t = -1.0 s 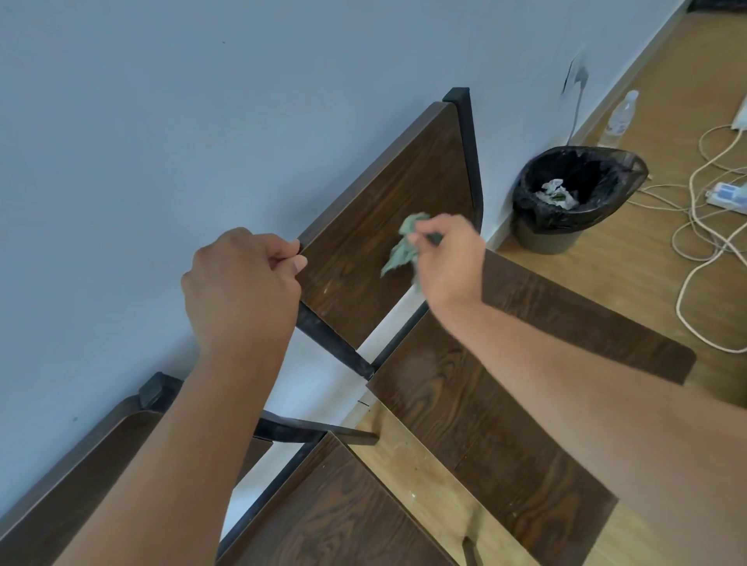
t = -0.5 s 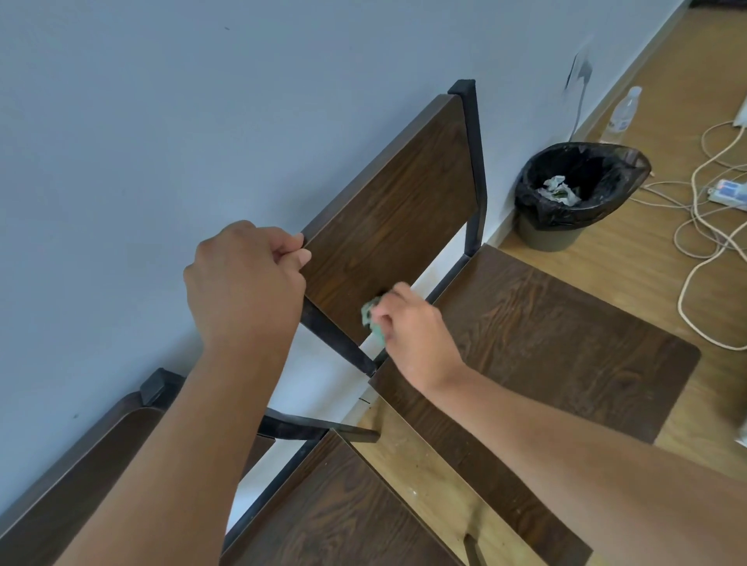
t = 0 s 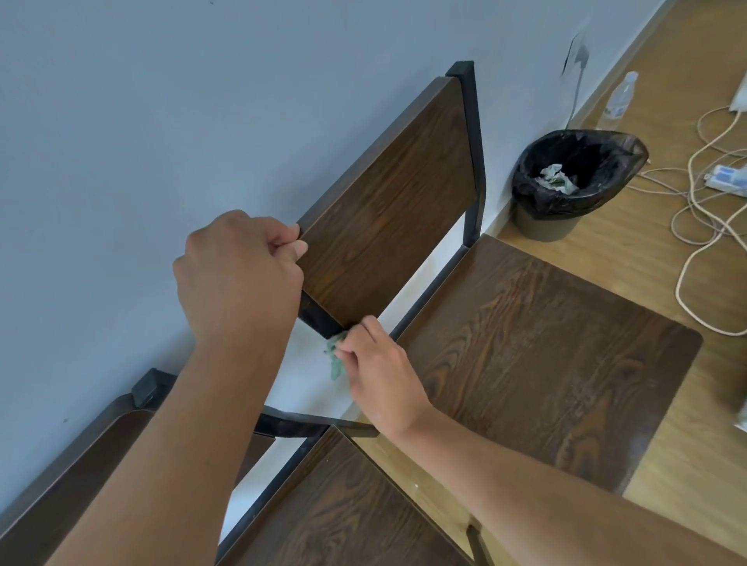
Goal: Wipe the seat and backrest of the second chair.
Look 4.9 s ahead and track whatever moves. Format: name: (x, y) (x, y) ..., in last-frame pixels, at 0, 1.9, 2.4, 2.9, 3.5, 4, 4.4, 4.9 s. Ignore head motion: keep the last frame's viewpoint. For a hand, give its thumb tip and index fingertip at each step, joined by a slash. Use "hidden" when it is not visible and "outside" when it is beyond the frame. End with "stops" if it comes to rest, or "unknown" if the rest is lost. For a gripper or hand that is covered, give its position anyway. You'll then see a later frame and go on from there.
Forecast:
small green rag: (336, 355) (416, 171) (437, 257) (451, 320) (650, 282) (622, 368) (546, 532) (502, 508)
right hand: (343, 345)/(347, 348) (433, 154)/(434, 151) unknown

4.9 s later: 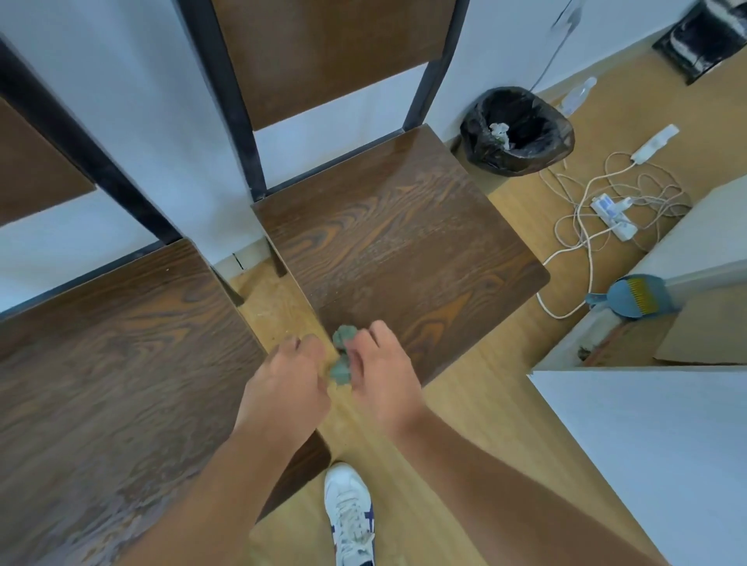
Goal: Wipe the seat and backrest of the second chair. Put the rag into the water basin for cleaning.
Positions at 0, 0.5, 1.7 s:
small green rag: (342, 354) (341, 275) outside
left hand: (313, 372)/(318, 359) (285, 387)/(293, 358) outside
right hand: (359, 355)/(354, 353) (358, 264)/(353, 260) outside

